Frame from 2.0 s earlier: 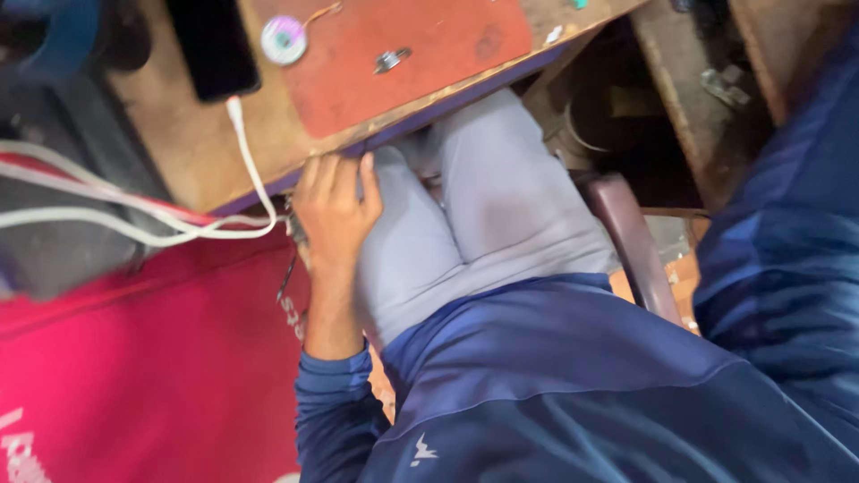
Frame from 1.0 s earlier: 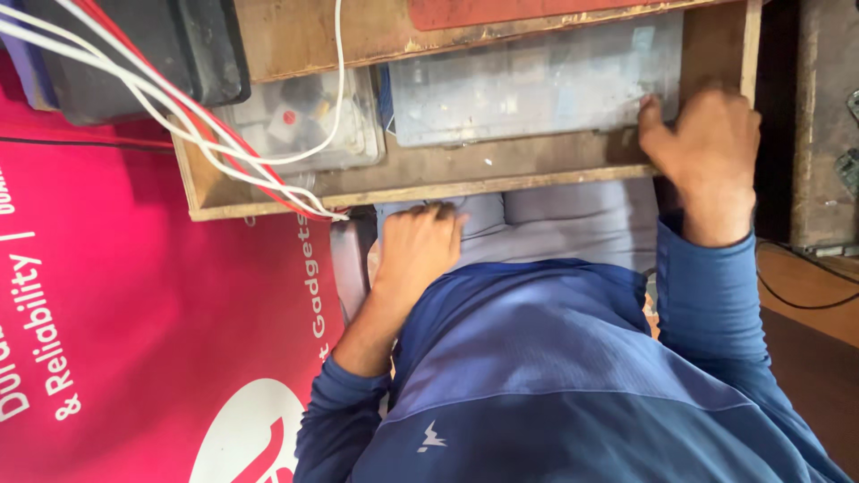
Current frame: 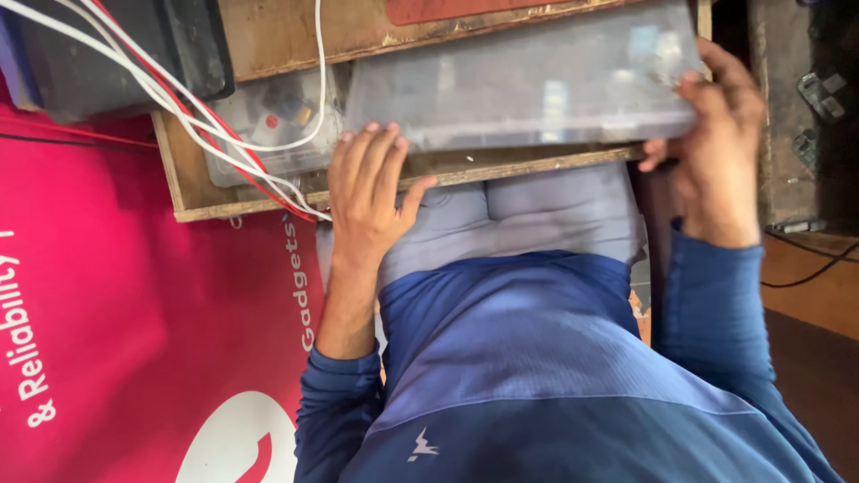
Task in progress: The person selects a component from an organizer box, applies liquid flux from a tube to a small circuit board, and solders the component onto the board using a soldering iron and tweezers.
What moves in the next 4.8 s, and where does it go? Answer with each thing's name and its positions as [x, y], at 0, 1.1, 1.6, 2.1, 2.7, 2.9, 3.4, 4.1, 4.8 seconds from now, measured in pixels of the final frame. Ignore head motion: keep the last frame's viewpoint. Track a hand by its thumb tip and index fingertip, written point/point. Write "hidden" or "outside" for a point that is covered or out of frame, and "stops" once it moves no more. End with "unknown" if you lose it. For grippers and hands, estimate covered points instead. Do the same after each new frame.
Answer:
clear plastic organizer box: [521, 81] [531, 237] [520, 221] [509, 229] [504, 222] stops
white and teal connector packet: hidden [413, 212] [413, 212] [413, 212] [408, 216] [411, 218] [332, 229] [316, 232] [307, 229]
left hand: [431, 171]/[400, 137] [464, 364]/[439, 328] unknown
right hand: [692, 70]/[691, 37] [766, 260]/[722, 201] [664, 238]/[689, 177] [669, 236]/[667, 186] [527, 240]/[530, 233] [515, 240]/[516, 233] [548, 231]/[545, 232] [543, 244]/[538, 239] [540, 247]/[536, 242]

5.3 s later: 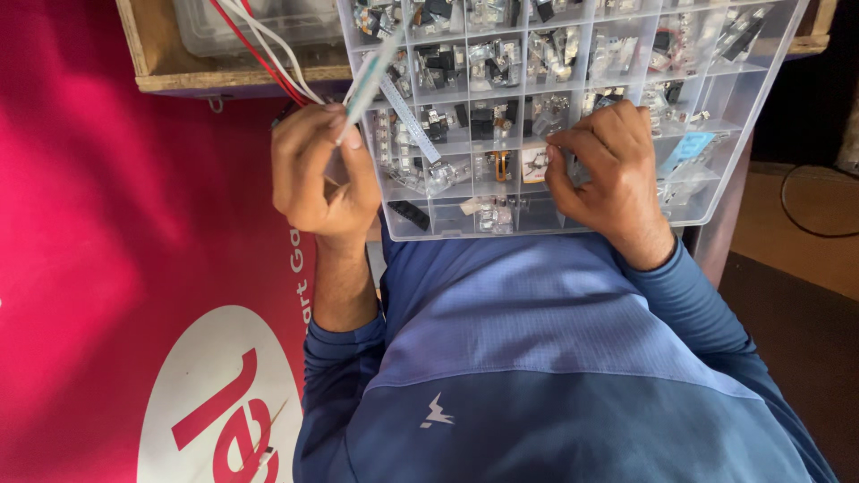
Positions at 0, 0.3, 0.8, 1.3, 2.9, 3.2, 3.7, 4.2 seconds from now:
white and teal connector packet: [376, 74] [354, 67] [478, 198] stops
tiny silver charging connector: hidden hidden hidden hidden [505, 151] [503, 135] [499, 129] [505, 132]
left hand: [346, 124]/[335, 116] [341, 121]/[332, 114] [408, 64]/[415, 38] [417, 10]/[419, 4] [498, 158]/[508, 127] [494, 142]/[509, 119] [488, 136]/[503, 113] [494, 142]/[511, 113]
right hand: [555, 151]/[554, 141] [553, 151]/[553, 142] [549, 155]/[549, 144] [548, 157]/[547, 148] [553, 167]/[556, 148] [655, 92]/[678, 83] unknown

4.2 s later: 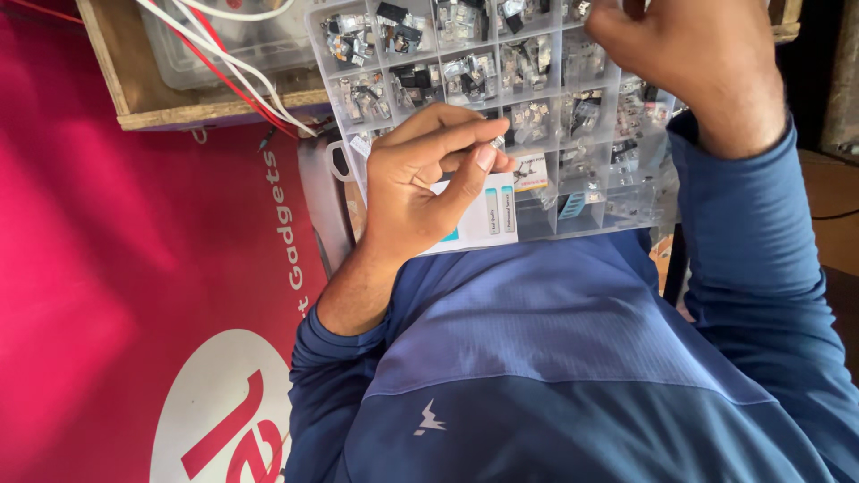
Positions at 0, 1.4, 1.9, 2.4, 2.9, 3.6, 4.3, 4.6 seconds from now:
clear plastic organizer box: [530, 102] [530, 102] [530, 102] [530, 102] [530, 102] [530, 102] [545, 149] [542, 114]
tiny silver charging connector: [498, 141] [500, 141] [511, 133] [547, 168] [550, 178] hidden hidden hidden
tiny silver charging connector: hidden hidden [577, 100] [571, 168] [575, 174] [668, 112] hidden hidden
left hand: [488, 151]/[502, 121] [489, 148]/[507, 124] [501, 148]/[517, 115] [527, 172]/[541, 152] [530, 180]/[543, 156] [424, 80]/[413, 21] [121, 60]/[274, 62] [206, 87]/[279, 84]
right hand: outside/[631, 21] [623, 14]/[620, 45] [588, 96]/[575, 77] [569, 168]/[582, 149] [579, 174]/[583, 151] [674, 116]/[687, 101] [762, 109]/[772, 100] outside

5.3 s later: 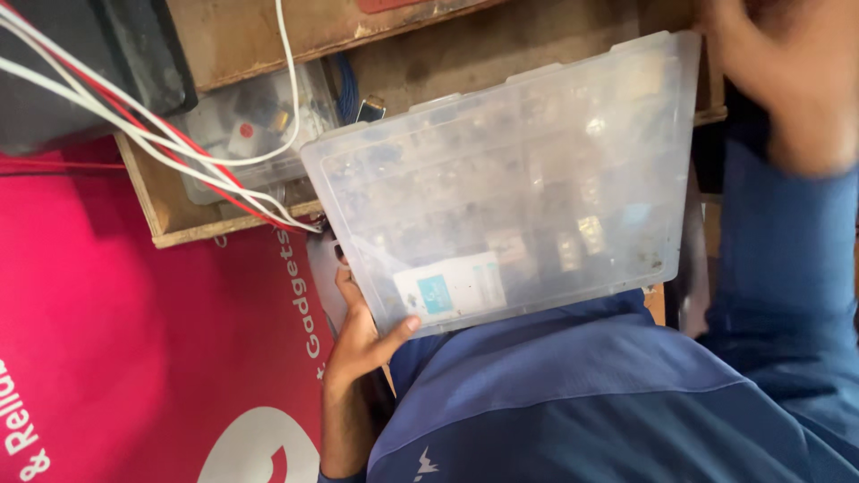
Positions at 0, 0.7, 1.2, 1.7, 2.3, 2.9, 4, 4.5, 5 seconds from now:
clear plastic organizer box: [510, 185] [511, 159] [502, 169] [508, 139] [503, 122] [518, 72] outside stops
left hand: [413, 314]/[357, 252] [407, 273]/[365, 220] [441, 316]/[381, 226] [420, 246]/[368, 199] [409, 220]/[346, 168] [398, 165]/[345, 127] [398, 3]/outside outside outside

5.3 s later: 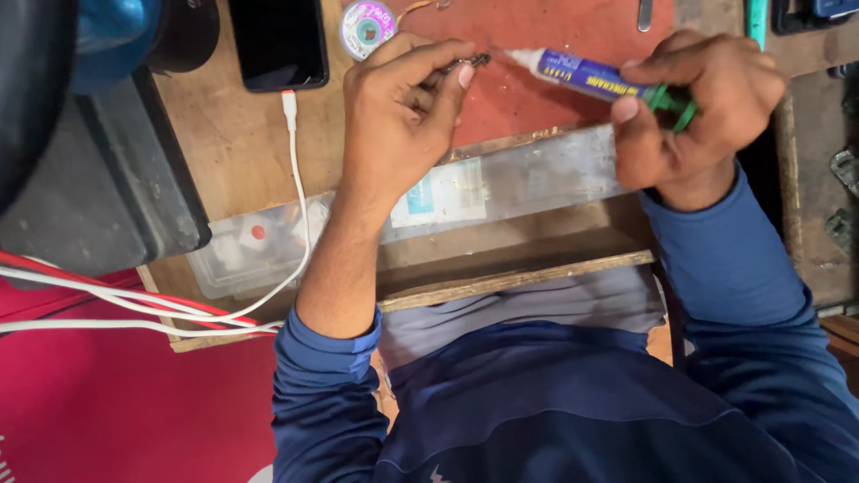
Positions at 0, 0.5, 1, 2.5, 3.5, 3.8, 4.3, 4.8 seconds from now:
blue flux syringe with green plunger: [593, 78] [571, 100] [566, 100] [576, 105] stops
right hand: [625, 86]/[646, 60] [611, 112]/[623, 91] [604, 112]/[618, 93] [604, 114]/[623, 97] [608, 111]/[622, 97] [614, 110]/[628, 97] [615, 115]/[626, 99] [611, 115]/[623, 102]

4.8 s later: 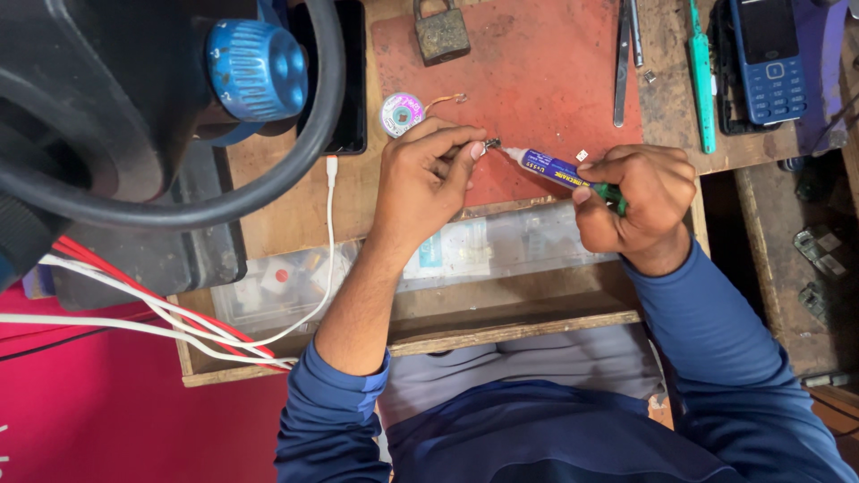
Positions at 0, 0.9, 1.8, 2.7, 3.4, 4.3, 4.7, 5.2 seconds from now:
tiny silver charging connector: [581, 156] [581, 156] [581, 156] [540, 132] [510, 141] stops
small circuit board: [487, 145] [487, 147] [487, 145] [489, 138] [496, 140] [505, 143] stops
blue flux syringe with green plunger: [560, 172] [560, 172] [679, 53] [666, 76] stops
left hand: [477, 144]/[483, 133] [477, 147]/[484, 135] [476, 147]/[482, 135] [480, 148]/[482, 132] [484, 149]/[486, 132] [492, 157]/[494, 137] stops
right hand: [589, 179]/[597, 170] [593, 180]/[599, 169] [701, 94]/[707, 66] [549, 136]/[554, 131] [522, 140]/[539, 122] [521, 137]/[551, 101] [518, 141]/[528, 108] [519, 143]/[530, 112]

